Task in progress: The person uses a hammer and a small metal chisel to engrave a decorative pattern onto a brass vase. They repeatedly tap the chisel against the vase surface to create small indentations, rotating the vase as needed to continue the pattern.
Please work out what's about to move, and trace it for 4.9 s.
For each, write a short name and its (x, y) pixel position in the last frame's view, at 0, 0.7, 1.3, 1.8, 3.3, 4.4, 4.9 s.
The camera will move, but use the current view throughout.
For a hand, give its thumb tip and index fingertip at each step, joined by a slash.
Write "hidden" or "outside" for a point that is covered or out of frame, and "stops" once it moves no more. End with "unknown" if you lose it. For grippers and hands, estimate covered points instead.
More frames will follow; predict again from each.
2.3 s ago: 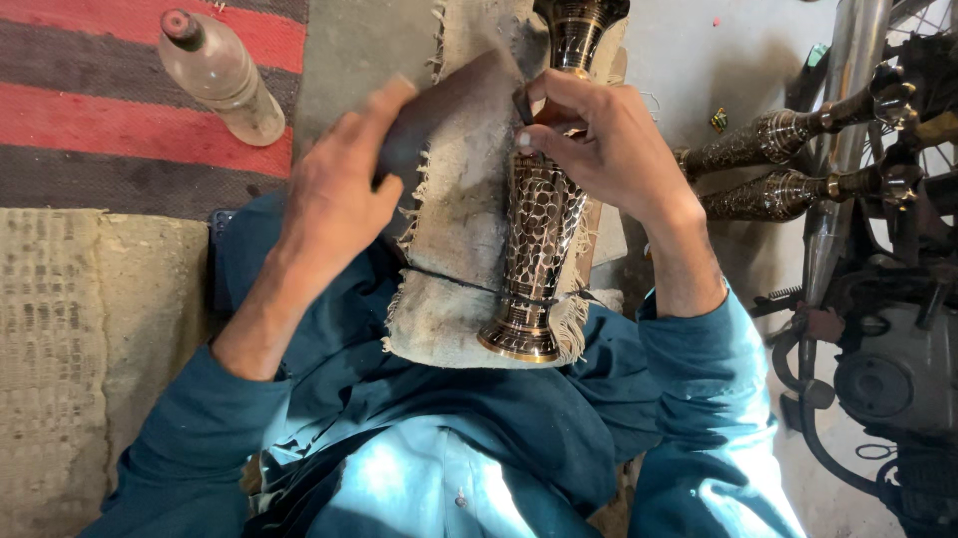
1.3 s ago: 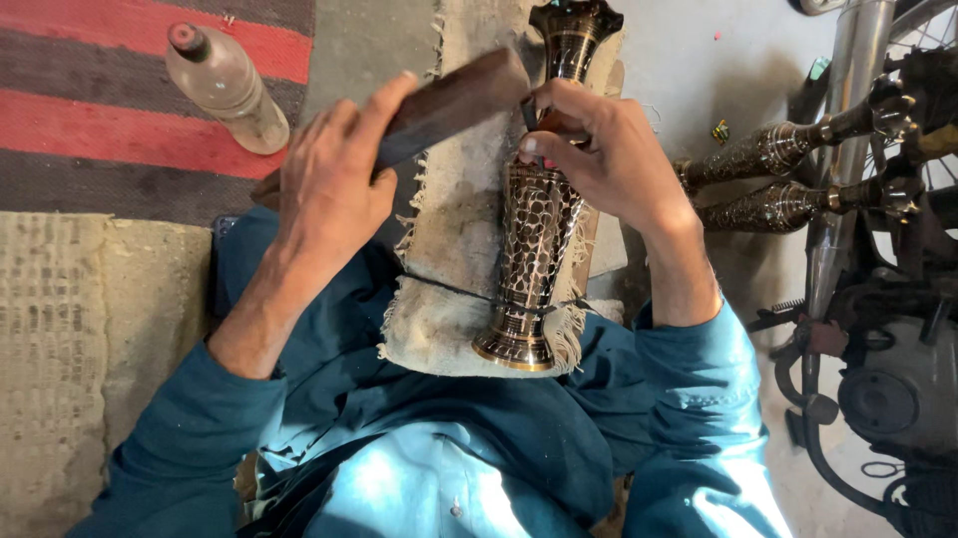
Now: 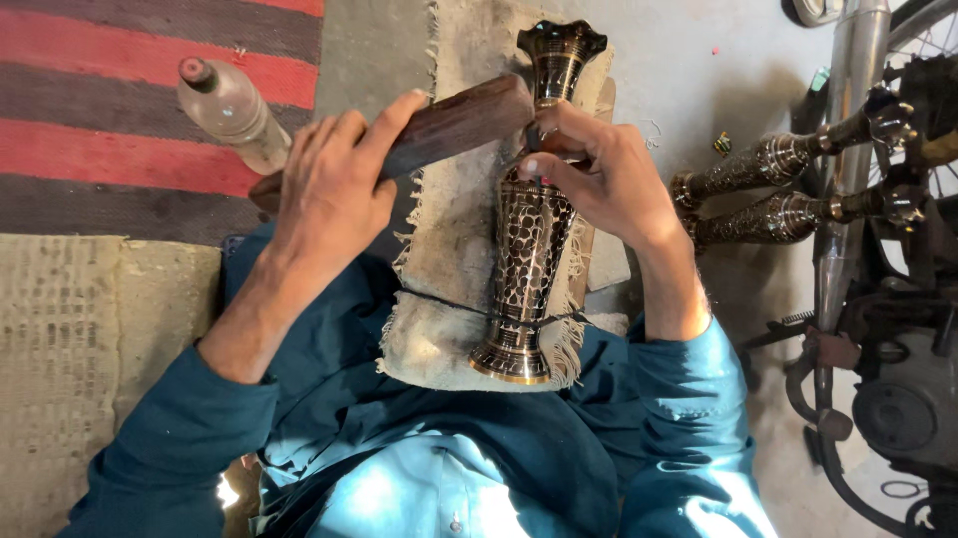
dark wooden mallet stick: (397, 145) (397, 132) (403, 136) (403, 130) (430, 106) (367, 268) (340, 328)
small metal chisel: (533, 142) (538, 142) (545, 142) (552, 143) (562, 147) (579, 318) (515, 265)
left hand: (384, 177)/(416, 91) (390, 166)/(418, 81) (387, 169)/(431, 85) (390, 165)/(436, 79) (413, 161)/(447, 57) (377, 301)/(367, 239) (367, 348)/(338, 299)
right hand: (529, 158)/(530, 137) (534, 160)/(531, 124) (537, 162)/(537, 120) (544, 160)/(546, 123) (558, 163)/(560, 138) (575, 324)/(584, 303) (509, 282)/(509, 256)

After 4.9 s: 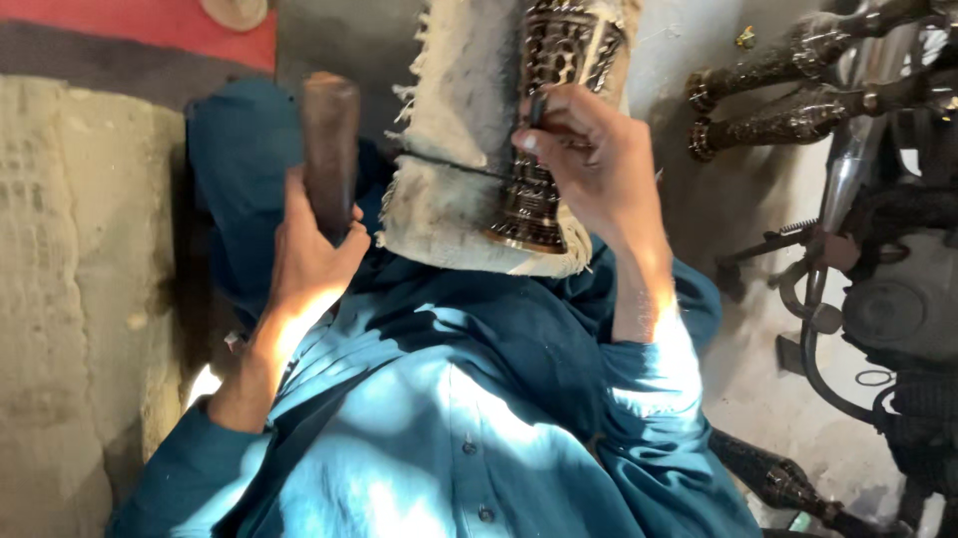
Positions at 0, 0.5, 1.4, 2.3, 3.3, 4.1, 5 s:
dark wooden mallet stick: (329, 194) (370, 173) (392, 128) (379, 102) (398, 102) (401, 80) (417, 70)
small metal chisel: (536, 117) (534, 124) (534, 129) (538, 121) (544, 124) (548, 122) (554, 124)
left hand: (361, 220)/(326, 160) (374, 215)/(358, 138) (374, 167)/(409, 71) (382, 146)/(369, 23) (385, 140)/(424, 43) (392, 131)/(407, 12) (397, 125)/outside
right hand: (527, 139)/(530, 105) (526, 141)/(532, 106) (528, 138)/(530, 106) (531, 138)/(536, 109) (536, 140)/(544, 106) (539, 136)/(546, 107) (544, 138)/(551, 112)

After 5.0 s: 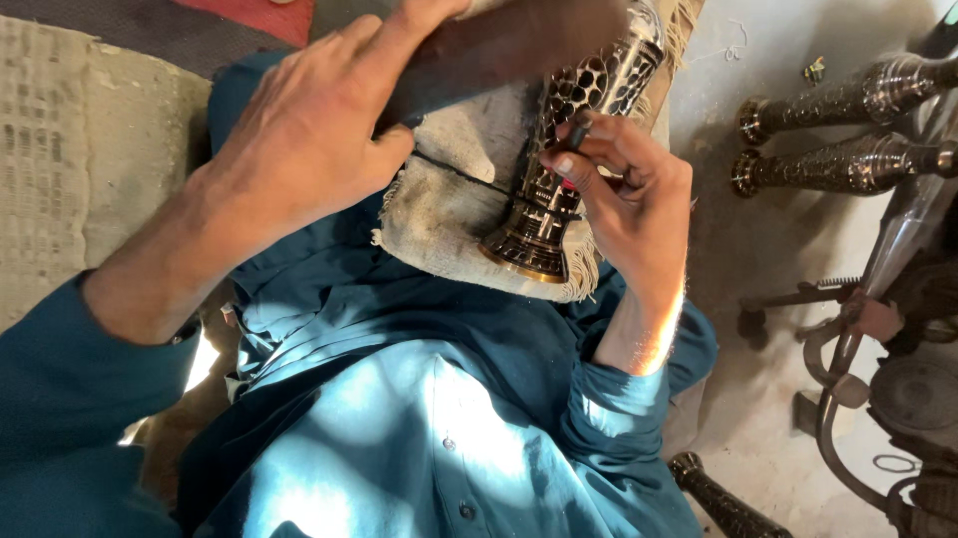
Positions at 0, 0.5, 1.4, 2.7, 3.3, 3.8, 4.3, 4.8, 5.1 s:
dark wooden mallet stick: (427, 67) (429, 85) (439, 87) (463, 47) (436, 39) (391, 68) (366, 122) stops
small metal chisel: (573, 142) (575, 145) (578, 151) (591, 152) (591, 155) (680, 170) (648, 211) (633, 181) (572, 146)
left hand: (402, 122)/outside (397, 127)/(453, 36) (396, 105)/(488, 36) (421, 97)/outside (466, 40)/outside (372, 117)/(417, 27) (556, 315)/(574, 291) (546, 294)/(572, 288) (462, 157)/(454, 121)
right hand: (560, 156)/(572, 128) (560, 160)/(568, 128) (565, 167)/(571, 146) (581, 167)/(587, 131) (577, 167)/(589, 144) (682, 166)/(690, 155) (648, 209)/(665, 188) (624, 178)/(644, 150) (559, 160)/(564, 134)

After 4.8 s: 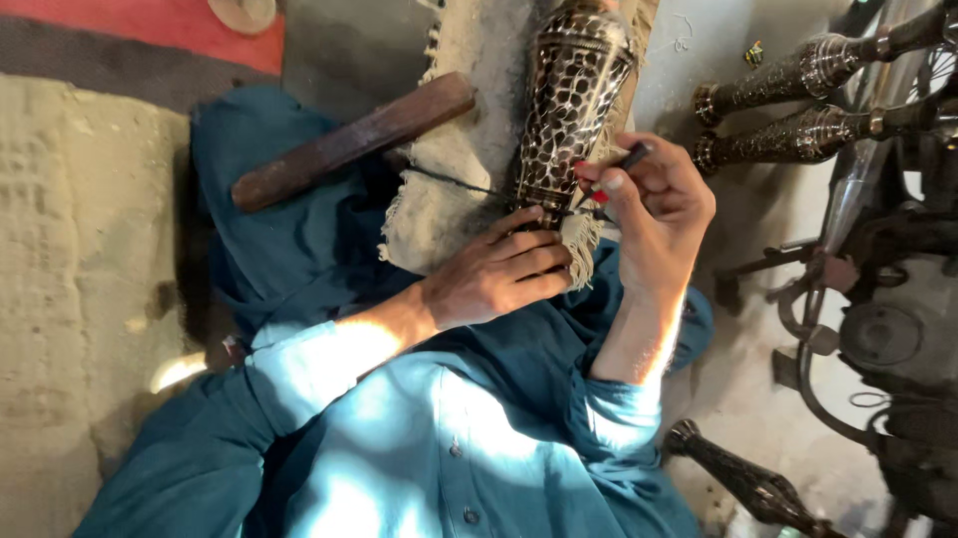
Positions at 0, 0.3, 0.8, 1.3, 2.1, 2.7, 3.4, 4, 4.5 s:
dark wooden mallet stick: (355, 140) (355, 140) (389, 153) (387, 148) (387, 129) (394, 132) (388, 130) (386, 127) (385, 119)
small metal chisel: (614, 173) (555, 147) (538, 142) (539, 135) (537, 133) (540, 137) stops
left hand: (545, 287)/(568, 278) (452, 167)/(442, 135) (395, 208)/(386, 138) (385, 194)/(388, 105) (372, 168)/(398, 72) (381, 166)/(404, 67) (373, 158)/(407, 71) (383, 167)/(410, 68) (372, 154)/(408, 56)
right hand: (606, 171)/(621, 144) (545, 160)/(547, 136) (526, 154)/(534, 123) (526, 151)/(537, 121) (529, 150)/(534, 116) (530, 154)/(537, 127) stops

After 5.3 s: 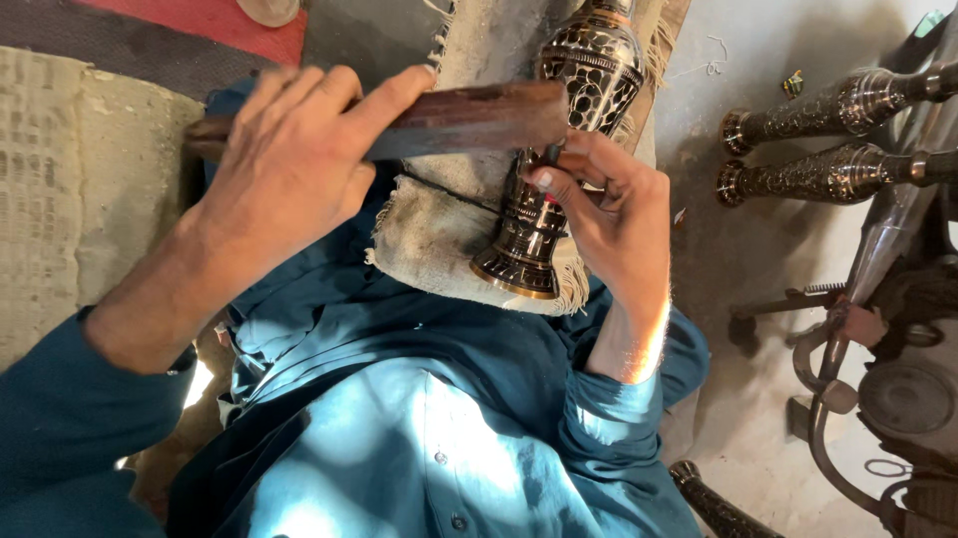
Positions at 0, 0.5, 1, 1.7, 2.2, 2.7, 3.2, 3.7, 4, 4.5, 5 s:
dark wooden mallet stick: (385, 127) (389, 119) (410, 105) (422, 102) (412, 117) (428, 111) (465, 97) (486, 82) (445, 88) (394, 77) (362, 152)
small metal chisel: (549, 160) (557, 162) (556, 163) (561, 164) (566, 171) (559, 173) (561, 172) (561, 176) (565, 177) (646, 177) (624, 228)
engraved black and brass vase: (584, 93) (584, 93) (584, 93) (584, 93) (584, 93) (584, 93) (584, 93) (584, 93) (584, 93) (584, 93) (570, 108)
left hand: (370, 161)/(415, 57) (373, 151)/(429, 57) (377, 157)/(439, 53) (369, 150)/(441, 51) (376, 148)/(467, 50) (388, 130)/(493, 45) (401, 137)/(508, 36) (422, 130)/(525, 35) (422, 115)/(526, 40) (356, 142)/(393, 38) (500, 281)/(504, 264)
right hand: (540, 174)/(549, 142) (543, 175)/(554, 143) (546, 181)/(556, 147) (552, 184)/(559, 141) (558, 190)/(557, 155) (552, 191)/(556, 161) (549, 192)/(558, 162) (549, 194)/(562, 164) (556, 193)/(563, 163) (646, 175)/(649, 160) (630, 225)/(641, 200)

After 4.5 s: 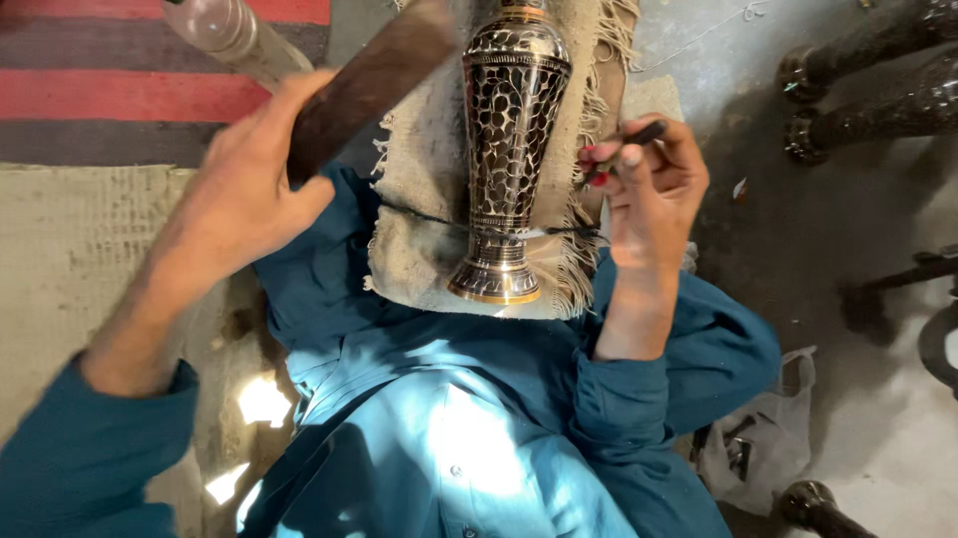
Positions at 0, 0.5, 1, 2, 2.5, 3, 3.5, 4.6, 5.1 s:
dark wooden mallet stick: (329, 120) (341, 190) (341, 190) (359, 206) (340, 167) (360, 159) (339, 169) (346, 155) (329, 157)
small metal chisel: (623, 152) (615, 213) (585, 190) (492, 171) (495, 170) (492, 171) (496, 175) (507, 172) (506, 178)
left hand: (319, 184)/(324, 86) (496, 289)/(500, 272) (531, 307)/(545, 299) (371, 250)/(358, 188) (360, 214)/(339, 118) (366, 198)/(360, 114) (361, 196)/(344, 109) (352, 184)/(351, 100) (359, 184)/(352, 93)
right hand: (620, 151)/(625, 133) (619, 209)/(630, 179) (580, 187)/(595, 160) (485, 185)/(487, 151) (486, 188)/(489, 149) (486, 186)/(487, 147) (492, 188)/(493, 152) (501, 190)/(503, 156) (494, 193)/(497, 155)

